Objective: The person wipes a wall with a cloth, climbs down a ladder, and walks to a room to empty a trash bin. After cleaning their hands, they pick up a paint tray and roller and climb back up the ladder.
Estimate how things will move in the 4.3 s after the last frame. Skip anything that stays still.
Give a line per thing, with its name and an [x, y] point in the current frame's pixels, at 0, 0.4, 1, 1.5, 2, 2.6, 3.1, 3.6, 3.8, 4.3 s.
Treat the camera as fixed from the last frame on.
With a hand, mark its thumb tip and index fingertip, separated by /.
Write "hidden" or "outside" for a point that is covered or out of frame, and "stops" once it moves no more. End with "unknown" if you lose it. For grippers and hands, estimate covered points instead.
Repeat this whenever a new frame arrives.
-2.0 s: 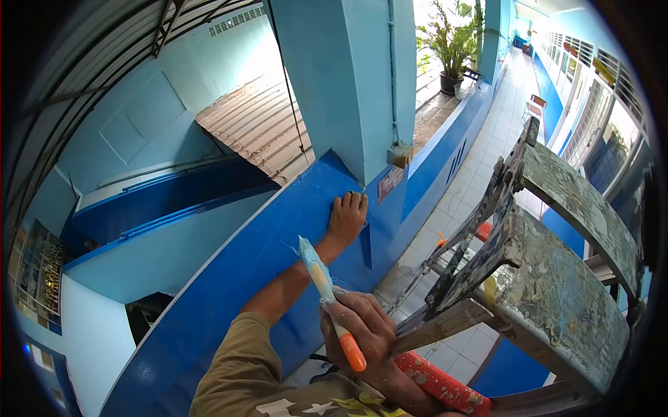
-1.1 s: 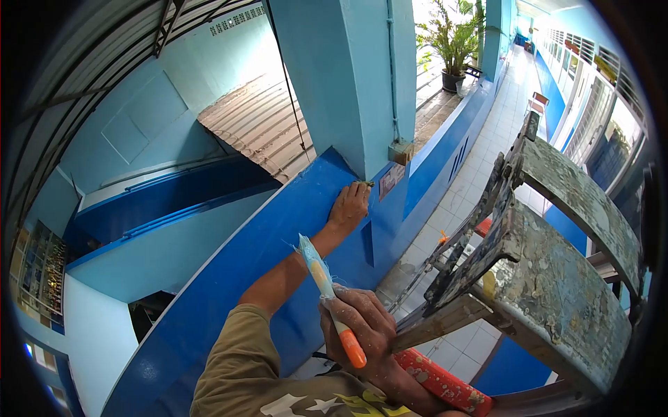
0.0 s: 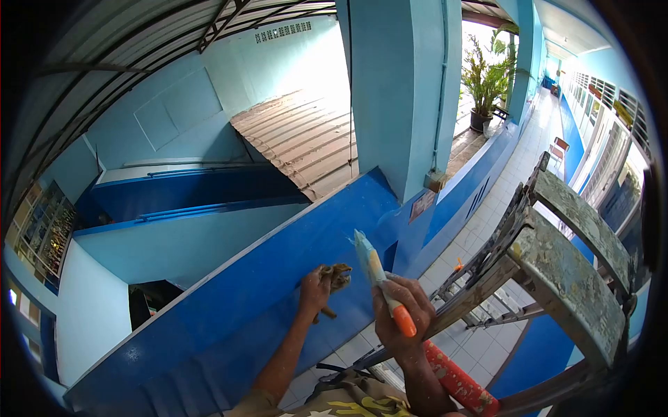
stained yellow-green cloth: [337, 278] [359, 316] [404, 250] [396, 226] [398, 227] [381, 236] [389, 212] [392, 219] [400, 222] [399, 235]
left hand: [334, 272]/[332, 276] [356, 292]/[354, 306] [387, 238]/[404, 234] [379, 229]/[390, 218] [373, 229]/[384, 217] [365, 242]/[374, 231] [396, 231]/[396, 217] [388, 238]/[391, 224] [393, 239]/[397, 228] [391, 250]/[396, 240]

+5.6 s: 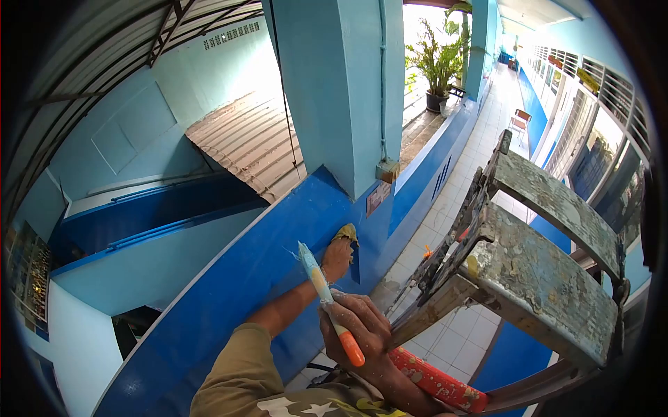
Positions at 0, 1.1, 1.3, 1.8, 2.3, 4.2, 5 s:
stained yellow-green cloth: [348, 234] [361, 219] [360, 227] [357, 228] [360, 226] hidden [202, 318]
left hand: [348, 254]/[348, 242] [362, 233]/[362, 224] [361, 241]/[361, 234] stops

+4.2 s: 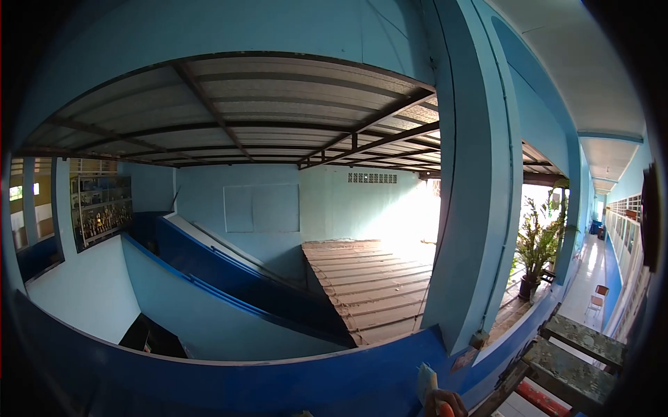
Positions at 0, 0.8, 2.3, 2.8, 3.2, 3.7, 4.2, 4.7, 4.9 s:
paintbrush with orange-tipped handle: hidden [431, 394] hidden hidden hidden outside outside outside outside
stained yellow-green cloth: hidden [285, 386] outside outside outside outside hidden hidden hidden

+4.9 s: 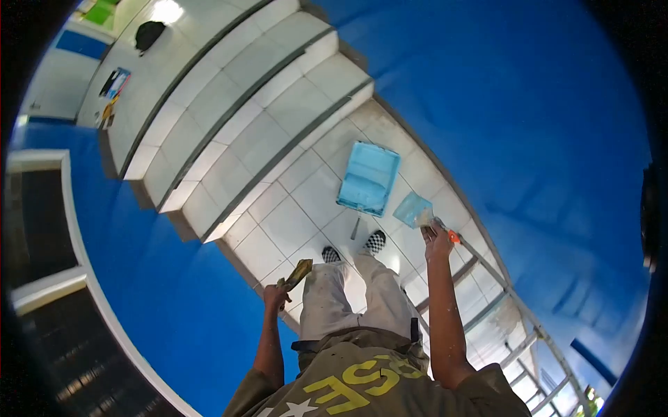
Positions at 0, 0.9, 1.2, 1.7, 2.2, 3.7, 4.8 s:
paintbrush with orange-tipped handle: [426, 219] [373, 208] [373, 206] [359, 205] [380, 184] stops
stained yellow-green cloth: [295, 276] [248, 250] [260, 265] [274, 272] [274, 268] [295, 217] [170, 72]
left hand: [289, 286]/[286, 295] [244, 235]/[243, 237] [257, 248]/[258, 249] [277, 254]/[277, 255] [274, 247]/[275, 253] [261, 196]/[274, 202] [136, 58]/[149, 54]
right hand: [434, 222]/[435, 220] [376, 207]/[378, 208] [378, 202]/[376, 205] [362, 204]/[363, 206] [380, 184]/[382, 184] [274, 205]/[276, 206] [138, 61]/[136, 58]

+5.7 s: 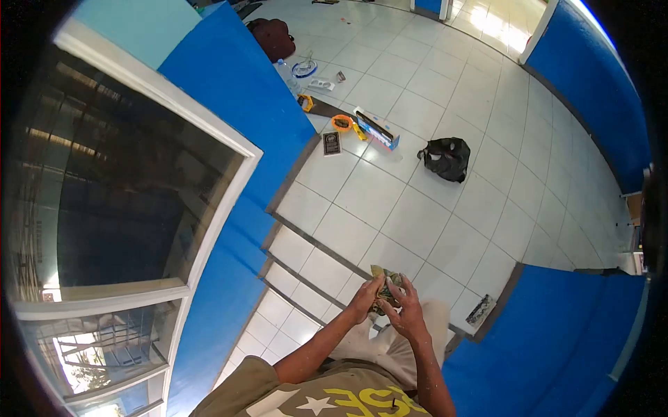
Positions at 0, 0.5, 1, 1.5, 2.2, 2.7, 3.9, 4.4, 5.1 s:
stained yellow-green cloth: [386, 289] [444, 204] [478, 142] [437, 90] [375, 8] outside outside outside outside
left hand: [382, 275]/[394, 282] [437, 185]/[438, 214] [467, 134]/[474, 146] [415, 88]/[427, 90] [362, 17]/[373, 14] outside outside outside outside
right hand: [380, 305]/[389, 283] [445, 221]/[439, 207] [486, 149]/[476, 141] [438, 82]/[427, 78] outside/[365, 2] outside outside outside outside

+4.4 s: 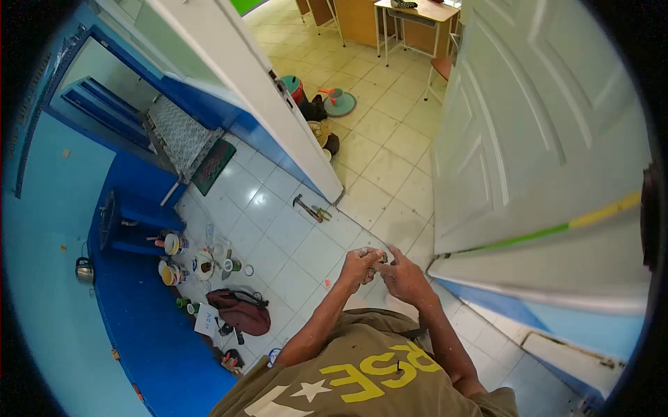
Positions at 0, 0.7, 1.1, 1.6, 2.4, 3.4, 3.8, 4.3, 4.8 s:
stained yellow-green cloth: [376, 261] [364, 107] [338, 77] [336, 43] [311, 22] [309, 20] [312, 23] [318, 33] [338, 59]
left hand: [380, 251]/[380, 257] [362, 95]/[369, 101] [334, 66]/[339, 73] [328, 41]/[334, 40] [299, 27]/[310, 28] [301, 26]/[304, 25] [305, 30]/[308, 28] [310, 40]/[312, 38] [328, 66]/[333, 62]
right hand: [387, 275]/[377, 263] [390, 95]/[385, 79] [372, 64]/[366, 59] [340, 31]/[333, 29] [310, 21]/[307, 21] [308, 18]/[304, 20] [311, 22]/[307, 22] [316, 33]/[313, 33] [327, 46]/[326, 46]

